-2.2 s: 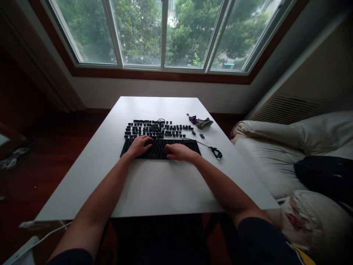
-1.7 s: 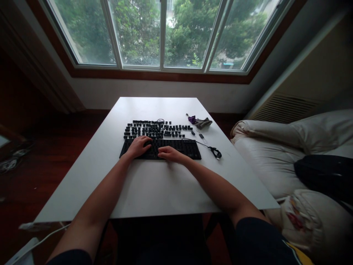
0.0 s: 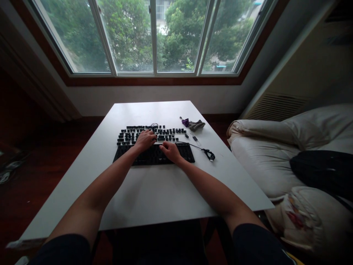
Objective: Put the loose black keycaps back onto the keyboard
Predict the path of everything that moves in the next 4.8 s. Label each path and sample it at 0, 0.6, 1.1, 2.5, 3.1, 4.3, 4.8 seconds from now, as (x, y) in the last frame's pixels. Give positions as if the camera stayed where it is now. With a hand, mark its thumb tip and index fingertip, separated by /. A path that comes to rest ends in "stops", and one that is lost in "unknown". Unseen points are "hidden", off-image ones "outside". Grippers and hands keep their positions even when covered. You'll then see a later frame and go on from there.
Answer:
small black keycap: (154, 140) (156, 157) (156, 159) (157, 160) hidden hidden hidden
small black keycap: hidden hidden hidden hidden (152, 141) (151, 152) (149, 157)
left hand: (156, 141)/(157, 140) (156, 158)/(157, 159) (157, 160)/(158, 160) (156, 163)/(158, 160) (152, 143)/(152, 141) (151, 153)/(151, 148) (147, 160)/(148, 156)
right hand: (161, 146)/(165, 150) (161, 147)/(165, 151) (160, 147)/(164, 151) (160, 148)/(164, 152) (160, 148)/(163, 152) (156, 154)/(153, 150) (151, 160)/(150, 158)

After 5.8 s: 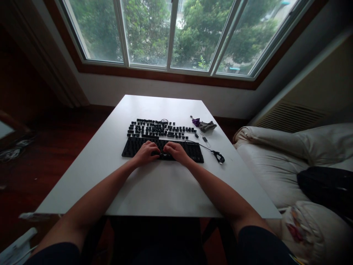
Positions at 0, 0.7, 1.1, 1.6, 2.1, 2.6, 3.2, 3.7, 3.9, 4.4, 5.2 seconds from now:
long black spacebar keycap: hidden hidden hidden hidden hidden hidden hidden (150, 136) (150, 136) (149, 142) (150, 154)
left hand: (159, 156)/(160, 154) (159, 155)/(160, 153) (159, 155)/(161, 154) (159, 156)/(161, 154) (159, 157)/(160, 154) (159, 156)/(159, 155) (149, 137)/(151, 137) (150, 136)/(152, 134) (151, 136)/(152, 135) (149, 144)/(150, 143) (146, 154)/(147, 153)
right hand: (165, 147)/(165, 151) (176, 136)/(163, 145) (176, 136)/(164, 145) (164, 151)/(163, 153) (164, 153)/(163, 155) (161, 150)/(160, 156) (172, 143)/(170, 149) (172, 144)/(171, 150) (172, 144)/(170, 150) (171, 145)/(170, 151) (159, 157)/(155, 154)

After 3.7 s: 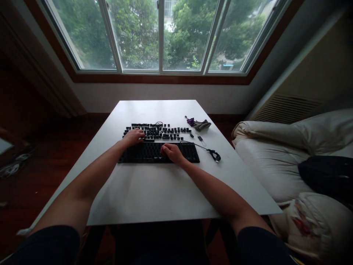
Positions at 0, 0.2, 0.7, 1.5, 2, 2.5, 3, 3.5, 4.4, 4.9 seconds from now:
long black spacebar keycap: (142, 141) (143, 140) (141, 146) (142, 159) stops
left hand: (143, 141)/(144, 139) (143, 141)/(144, 139) (140, 149)/(141, 147) (137, 160)/(139, 158) (136, 159)/(138, 158) (136, 159)/(138, 157) (136, 159)/(138, 157) (136, 160)/(136, 159) (135, 153)/(138, 151) (116, 142)/(117, 140)
right hand: (163, 147)/(162, 153) (163, 147)/(162, 153) (162, 148)/(161, 154) (151, 161)/(147, 158) (150, 161)/(146, 159) (149, 159)/(146, 158) (149, 160)/(147, 159) (149, 161)/(145, 160) (147, 164)/(144, 160) (145, 162)/(143, 160)

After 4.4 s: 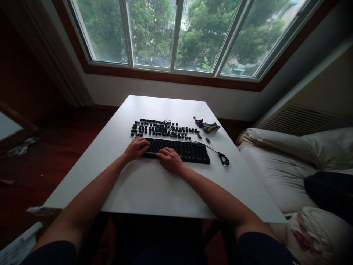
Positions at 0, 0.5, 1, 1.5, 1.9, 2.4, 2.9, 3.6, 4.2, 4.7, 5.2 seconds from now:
small black keycap: hidden hidden hidden (137, 133) (137, 132) (138, 148) (137, 149) (137, 152) (138, 152) hidden hidden
left hand: (148, 147)/(150, 146) (128, 134)/(130, 133) (131, 136)/(130, 138) (132, 136)/(131, 138) (132, 136)/(130, 140) (132, 137)/(131, 140) (132, 137)/(131, 140) (130, 136)/(129, 139) (132, 135)/(130, 139) (130, 136)/(129, 139) (129, 136)/(129, 138)
right hand: (160, 159)/(156, 155) (158, 157)/(155, 155) (141, 134)/(141, 133) (139, 134)/(138, 132) (139, 134)/(139, 133) (139, 149)/(139, 149) (137, 151)/(137, 149) (137, 153)/(138, 153) (139, 133)/(139, 132) (133, 133)/(133, 131) (132, 132)/(133, 131)

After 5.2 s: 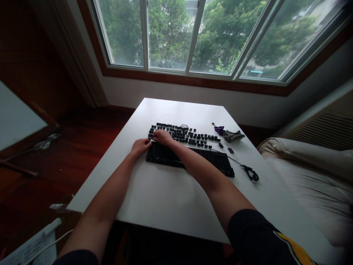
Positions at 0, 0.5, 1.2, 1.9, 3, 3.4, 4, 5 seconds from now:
small black keycap: (154, 138) (154, 153) (152, 153) (152, 157) stops
small black keycap: hidden hidden hidden hidden hidden hidden (148, 139) (150, 157)
left hand: (151, 143)/(150, 145) (152, 143)/(150, 145) (152, 144)/(151, 145) (151, 144)/(150, 146) (151, 144)/(149, 147) (151, 144)/(149, 147) (149, 141)/(149, 138) (151, 158)/(151, 157)
right hand: (154, 139)/(155, 138) (156, 157)/(156, 156) (154, 157)/(154, 155) (153, 160)/(154, 158) (153, 160)/(153, 160) (155, 165)/(151, 160) (160, 164)/(156, 158) (160, 161)/(157, 158)

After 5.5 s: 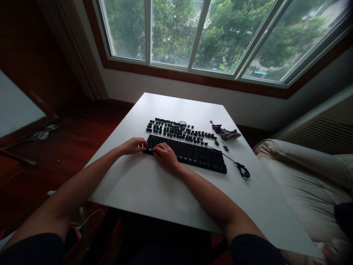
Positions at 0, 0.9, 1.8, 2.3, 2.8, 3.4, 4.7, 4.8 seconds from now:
left hand: (146, 149)/(147, 149) (146, 152)/(147, 151) (145, 137)/(144, 139) (147, 136)/(146, 138) (149, 131)/(148, 134) (148, 130)/(147, 134) (152, 129)/(148, 133) (152, 129)/(148, 133)
right hand: (154, 153)/(152, 151) (154, 155)/(151, 152) (174, 160)/(173, 151) (185, 164)/(184, 153) (190, 158)/(189, 152) (220, 144)/(219, 146) (221, 140)/(220, 141) (219, 139)/(218, 140)

